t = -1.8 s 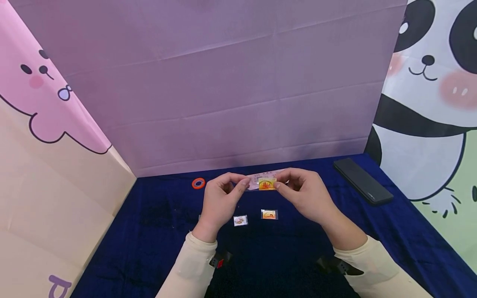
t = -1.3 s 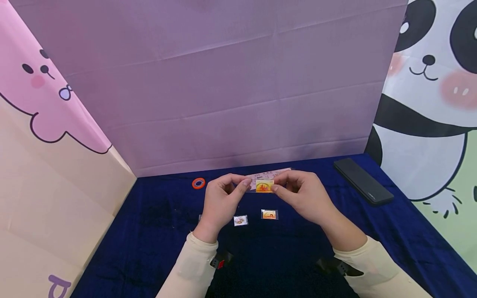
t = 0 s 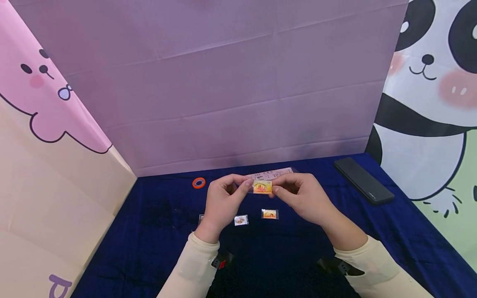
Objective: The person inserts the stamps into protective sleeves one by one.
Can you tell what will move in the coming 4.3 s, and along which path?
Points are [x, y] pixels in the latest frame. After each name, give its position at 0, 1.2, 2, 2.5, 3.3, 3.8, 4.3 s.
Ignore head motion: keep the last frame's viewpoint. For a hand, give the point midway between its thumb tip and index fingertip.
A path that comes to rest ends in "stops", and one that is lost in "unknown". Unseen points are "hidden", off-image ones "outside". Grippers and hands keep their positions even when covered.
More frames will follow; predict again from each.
yellow-orange stamp: [262, 187] [262, 188] [261, 188] [263, 190] [269, 191] [282, 194] [293, 199]
small clear protective sleeve: [259, 187] [261, 188] [261, 188] [263, 190] [271, 191] [282, 193] [294, 198]
left hand: [260, 180] [263, 182] [261, 182] [263, 185] [270, 187] [282, 189] [294, 194]
right hand: [279, 187] [280, 189] [281, 185] [282, 187] [295, 172] [304, 167] [311, 171]

